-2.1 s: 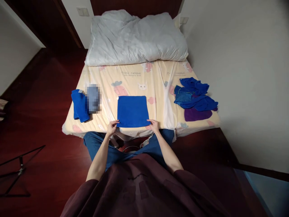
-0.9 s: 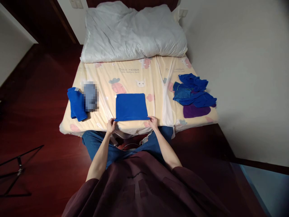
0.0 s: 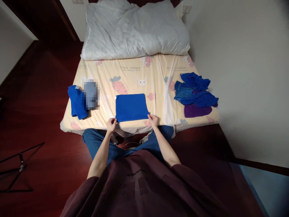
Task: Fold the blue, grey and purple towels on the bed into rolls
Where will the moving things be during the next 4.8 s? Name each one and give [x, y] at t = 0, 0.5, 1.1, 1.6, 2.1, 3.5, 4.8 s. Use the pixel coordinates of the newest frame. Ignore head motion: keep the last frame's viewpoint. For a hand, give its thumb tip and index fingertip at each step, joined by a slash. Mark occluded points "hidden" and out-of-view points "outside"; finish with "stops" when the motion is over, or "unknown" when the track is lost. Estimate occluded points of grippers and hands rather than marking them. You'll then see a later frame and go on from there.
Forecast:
small square blue towel: [132, 108] [131, 109] [132, 108] [132, 110] stops
left hand: [116, 119]/[116, 120] [122, 124]/[124, 119] [120, 123]/[125, 117] [119, 124]/[124, 119] [117, 125]/[118, 122] [116, 120]/[116, 124] [119, 123]/[123, 117]
right hand: [148, 115]/[148, 116] [143, 120]/[141, 117] [144, 120]/[142, 115] [147, 123]/[143, 118] [151, 126]/[148, 121] [149, 119]/[151, 124] [146, 123]/[142, 117]

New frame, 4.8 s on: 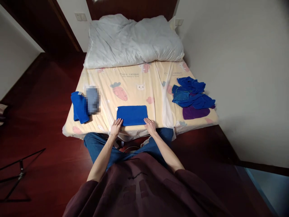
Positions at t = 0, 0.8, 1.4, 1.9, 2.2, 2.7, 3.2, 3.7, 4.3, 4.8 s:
small square blue towel: [132, 116] [133, 118] [132, 120] [132, 119] [132, 119] [133, 123] [132, 121] stops
left hand: [119, 126]/[124, 120] [117, 123]/[117, 123] [117, 123]/[116, 123] [124, 126]/[125, 121] [120, 128]/[124, 121] [117, 131]/[122, 125] [117, 124]/[115, 122] [116, 122]/[115, 121] [127, 126]/[125, 119] [122, 120]/[123, 119]
right hand: [146, 125]/[142, 120] [147, 121]/[148, 122] [147, 120]/[148, 121] [140, 124]/[138, 120] [146, 125]/[143, 120] [150, 127]/[145, 123] [147, 120]/[147, 120] [147, 118]/[147, 118] [137, 124]/[136, 117] [149, 120]/[150, 119]

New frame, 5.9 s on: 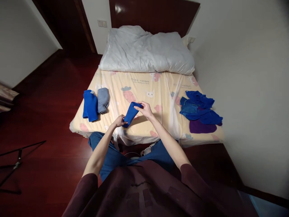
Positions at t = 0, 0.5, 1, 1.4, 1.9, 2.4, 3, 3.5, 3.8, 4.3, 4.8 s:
small square blue towel: [131, 113] [115, 106] [114, 106] [115, 101] stops
long blue towel: [209, 117] [209, 117] [209, 117] [209, 117] [209, 117] [209, 117] [203, 115] [155, 127] [155, 128] [156, 129] [151, 133]
left hand: [128, 123]/[126, 121] [113, 114]/[113, 113] [114, 115]/[112, 113] [113, 129]/[110, 127] [135, 146]/[135, 147] [129, 142]/[127, 143] [134, 141]/[131, 142] [133, 139]/[129, 133] [128, 142]/[130, 139] [124, 150]/[133, 145] [118, 149]/[125, 146]
right hand: [134, 107]/[136, 104] [112, 99]/[112, 93] [109, 100]/[109, 94] [125, 109]/[132, 96] [158, 134]/[158, 134] [191, 118]/[189, 116] [189, 115]/[187, 114] [131, 139]/[127, 138] [142, 142]/[138, 139] [145, 130]/[140, 130] [152, 129]/[152, 130]

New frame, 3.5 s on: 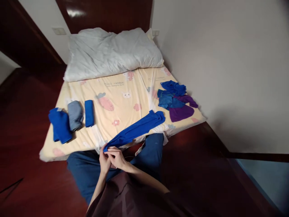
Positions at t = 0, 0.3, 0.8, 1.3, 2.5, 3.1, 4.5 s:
long blue towel: [138, 128] [137, 130] [138, 131] [135, 135] [93, 148] [120, 122] [129, 96]
left hand: [112, 151]/[108, 145] [107, 155]/[109, 152] [103, 167]/[111, 158] [96, 168]/[104, 162] [18, 155]/[12, 156] [49, 124]/[50, 120] [60, 106]/[63, 104]
right hand: [109, 152]/[104, 152] [121, 151]/[116, 149] [125, 136]/[120, 137] [134, 132]/[134, 133] [137, 145]/[137, 144] [170, 111]/[170, 111] [182, 94]/[180, 91]

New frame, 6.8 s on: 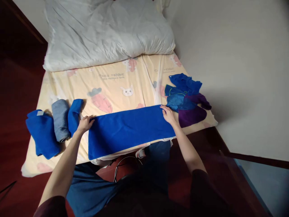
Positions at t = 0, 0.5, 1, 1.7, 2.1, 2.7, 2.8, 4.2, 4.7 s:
long blue towel: [130, 130] [130, 130] [129, 124] stops
left hand: [94, 120]/[93, 117] [88, 119]/[87, 119] [86, 113]/[86, 113] [101, 115]/[93, 111] [104, 119]/[97, 114] [99, 143]/[90, 137] [97, 146]/[87, 141] [89, 183]/[92, 178] [116, 135]/[117, 133]
right hand: [164, 111]/[160, 108] [161, 104]/[160, 103] [163, 101]/[163, 101] [156, 105]/[161, 101] [150, 109]/[154, 103] [167, 124]/[170, 119] [165, 125]/[169, 120] [135, 139]/[133, 139] [135, 139]/[133, 138]

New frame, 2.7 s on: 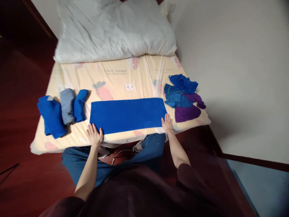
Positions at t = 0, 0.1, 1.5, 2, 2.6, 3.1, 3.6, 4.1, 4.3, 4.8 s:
left hand: [102, 129]/[93, 123] [99, 131]/[91, 126] [91, 161]/[93, 159] [117, 122]/[118, 121] [130, 103]/[129, 102] [131, 100]/[130, 103] [130, 98]/[129, 100] [129, 98]/[128, 100] [129, 98]/[128, 100] [127, 92]/[128, 94]
right hand: [163, 118]/[167, 114] [162, 119]/[166, 114] [134, 128]/[132, 128] [134, 128]/[132, 128] [134, 129]/[131, 128] [133, 129]/[131, 127] [133, 130]/[131, 129] [133, 131]/[131, 131] [133, 129]/[131, 129] [138, 127]/[135, 130]

